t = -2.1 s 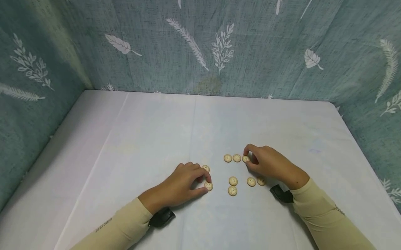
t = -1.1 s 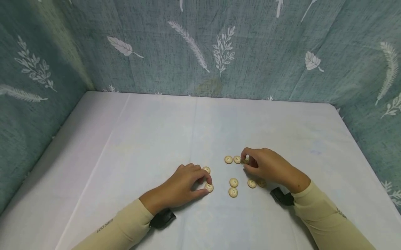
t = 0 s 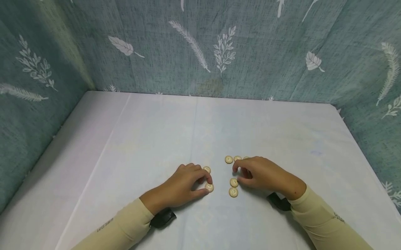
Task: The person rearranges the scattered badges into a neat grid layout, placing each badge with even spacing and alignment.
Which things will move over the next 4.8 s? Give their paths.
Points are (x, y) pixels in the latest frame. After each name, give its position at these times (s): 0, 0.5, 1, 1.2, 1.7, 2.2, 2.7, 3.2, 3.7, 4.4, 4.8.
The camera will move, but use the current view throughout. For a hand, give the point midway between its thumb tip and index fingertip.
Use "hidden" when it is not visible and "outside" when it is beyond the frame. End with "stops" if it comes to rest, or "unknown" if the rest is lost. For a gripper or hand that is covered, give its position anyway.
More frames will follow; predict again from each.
round cream button badge: (234, 183) (234, 183) (234, 183) (234, 183) (234, 183) (235, 183) (235, 182) (236, 181) (237, 179) (239, 175) (241, 173)

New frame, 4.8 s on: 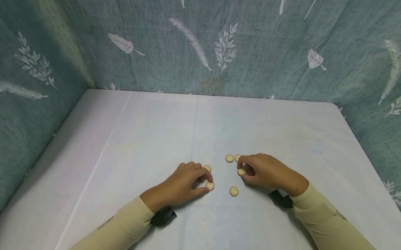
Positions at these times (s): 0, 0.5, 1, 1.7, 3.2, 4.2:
round cream button badge: (241, 172) (243, 170) (245, 168) (247, 168) stops
right hand: (236, 173) (237, 171) (239, 170) (241, 169) (243, 170) (248, 176)

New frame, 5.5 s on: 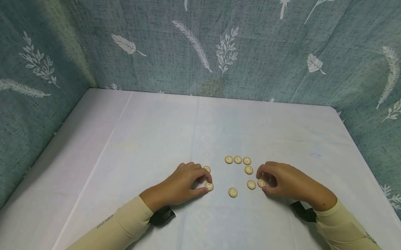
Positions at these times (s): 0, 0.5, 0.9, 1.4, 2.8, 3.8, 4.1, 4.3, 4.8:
round cream button badge: (262, 183) (262, 183) (261, 183) (261, 183) (247, 169) (243, 168) (242, 168) stops
right hand: (255, 183) (255, 183) (255, 183) (255, 184) (242, 170) (238, 169) stops

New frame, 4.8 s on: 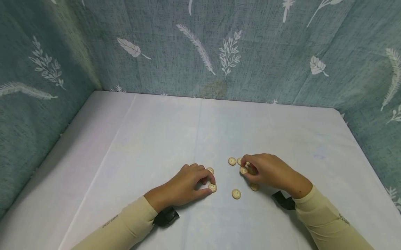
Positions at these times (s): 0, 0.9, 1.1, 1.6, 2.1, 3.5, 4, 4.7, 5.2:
right hand: (239, 172) (238, 173) (238, 173) (237, 172) (237, 172) (235, 176) (237, 179) (246, 183) (247, 185)

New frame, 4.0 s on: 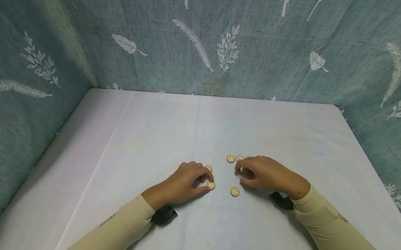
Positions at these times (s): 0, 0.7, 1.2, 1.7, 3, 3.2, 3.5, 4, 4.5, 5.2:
round cream button badge: (235, 192) (235, 192) (235, 192) (235, 192) (234, 191) (233, 191) (233, 191) (233, 191) (232, 188) (231, 185)
right hand: (235, 178) (244, 181) (245, 183) (236, 186) (229, 191) (229, 191) (228, 191) (228, 191) (226, 188) (227, 185)

